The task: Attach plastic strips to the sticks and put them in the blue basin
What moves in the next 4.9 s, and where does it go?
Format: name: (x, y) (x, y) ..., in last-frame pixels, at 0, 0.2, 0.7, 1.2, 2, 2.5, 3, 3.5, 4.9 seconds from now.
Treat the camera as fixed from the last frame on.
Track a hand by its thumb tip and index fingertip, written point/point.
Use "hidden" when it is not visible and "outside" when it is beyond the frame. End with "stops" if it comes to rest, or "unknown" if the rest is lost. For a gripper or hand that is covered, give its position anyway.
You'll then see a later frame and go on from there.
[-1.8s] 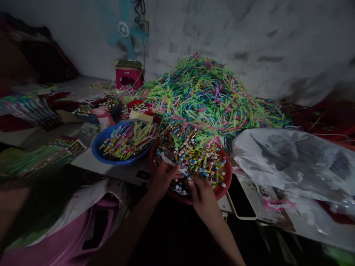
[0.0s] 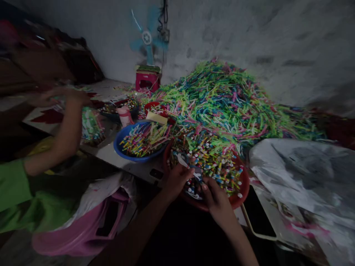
stick with pale blue plastic strip: (189, 168) (189, 169) (143, 126) (141, 131) (141, 131) (141, 131) (141, 131) (141, 131) hidden
left hand: (194, 169)/(193, 161) (195, 171)/(196, 167) (146, 131)/(145, 125) (146, 161)/(145, 148) (149, 164)/(145, 152) unknown
right hand: (204, 184)/(199, 183) (200, 186)/(198, 187) (251, 210)/(269, 212) (239, 200)/(257, 201) (239, 196)/(256, 197) (240, 202)/(260, 205) (246, 201)/(267, 201) (226, 192)/(227, 185) (207, 184)/(204, 180)

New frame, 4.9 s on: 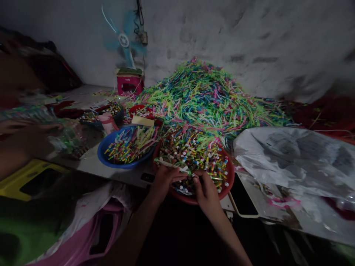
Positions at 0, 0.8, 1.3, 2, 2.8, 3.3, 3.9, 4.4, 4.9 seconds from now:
stick with pale green plastic strip: (177, 168) (178, 168) (179, 170) (177, 169) (149, 143) hidden hidden hidden hidden
blue-tipped stick with whitish plastic strip: hidden hidden hidden hidden hidden hidden hidden (184, 188) (187, 180)
left hand: (181, 167)/(175, 161) (182, 169)/(176, 163) (182, 170)/(177, 161) (181, 169)/(178, 158) (151, 148)/(152, 145) (186, 188)/(187, 186) (182, 195)/(184, 198) (174, 176)/(181, 176) (188, 198)/(184, 172)
right hand: (195, 178)/(193, 175) (194, 179)/(194, 179) (195, 179)/(195, 179) (191, 180)/(191, 180) (189, 187)/(182, 187) (210, 175)/(208, 175) (210, 177)/(205, 176) (196, 186)/(189, 183) (197, 183)/(193, 175)

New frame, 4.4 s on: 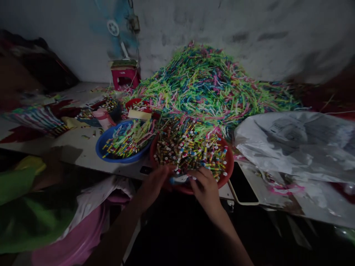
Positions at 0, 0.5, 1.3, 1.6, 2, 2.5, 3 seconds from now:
blue-tipped stick with whitish plastic strip: (180, 179) (183, 172) (179, 161) (178, 162) (178, 162) (178, 162) (175, 164)
left hand: (168, 168)/(177, 167) (182, 189)/(180, 164) (179, 156)/(177, 149) (181, 159)/(177, 151) (181, 159)/(176, 150) (182, 159)/(175, 149) (181, 165)/(185, 158)
right hand: (192, 176)/(185, 174) (194, 174)/(189, 167) (196, 172)/(193, 169) (194, 173)/(194, 168) (196, 173)/(193, 170) (194, 175)/(193, 173) (192, 176)/(191, 177)

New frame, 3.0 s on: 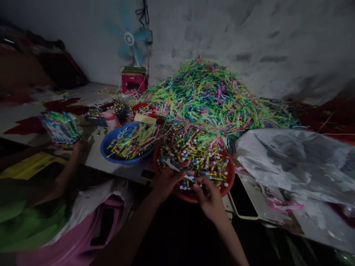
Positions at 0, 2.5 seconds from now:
left hand: (185, 171)/(188, 166) (199, 119)/(200, 122)

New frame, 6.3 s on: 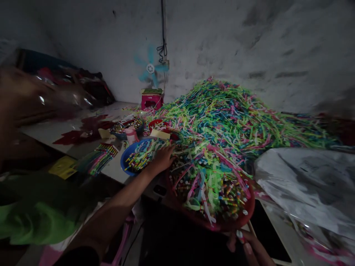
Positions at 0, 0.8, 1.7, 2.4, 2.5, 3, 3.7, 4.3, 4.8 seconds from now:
pink-tipped stick with light green plastic strip: hidden (210, 222) (194, 209) (195, 206) (196, 205) (212, 216) (192, 189) (200, 195) (203, 200)
left hand: (174, 158)/(175, 149) (199, 218)/(206, 227) (199, 197)/(202, 197) (202, 203)/(197, 190) (202, 202)/(198, 191) (223, 215)/(217, 212) (196, 182)/(196, 179) (206, 191)/(205, 187) (208, 194)/(206, 191)

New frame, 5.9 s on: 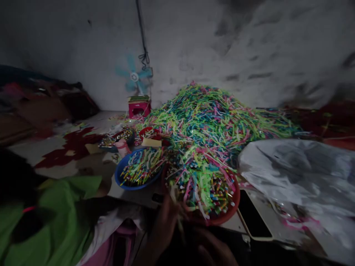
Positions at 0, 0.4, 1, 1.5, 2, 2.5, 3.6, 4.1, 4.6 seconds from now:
pink-tipped stick with light green plastic strip: (177, 207) (135, 149) hidden hidden hidden hidden hidden hidden hidden
pink plastic strip: hidden hidden (176, 173) (195, 212) (179, 192) (180, 196) (179, 199) (181, 203) (137, 157)
blue-tipped stick: hidden hidden (224, 194) (211, 214) (201, 208) (203, 211) (197, 215) (201, 223) (136, 162)
left hand: (177, 203)/(177, 191) (142, 155)/(130, 146) (171, 179)/(173, 178) (199, 209)/(189, 190) (184, 191)/(183, 184) (188, 197)/(187, 191) (188, 200)/(187, 194) (189, 204)/(189, 198) (141, 165)/(137, 157)
right hand: (198, 248)/(192, 231) (227, 202)/(222, 196) (226, 198)/(227, 193) (208, 217)/(206, 221) (206, 213)/(201, 208) (208, 217)/(202, 212) (202, 221)/(195, 215) (199, 227)/(197, 224) (222, 209)/(218, 201)

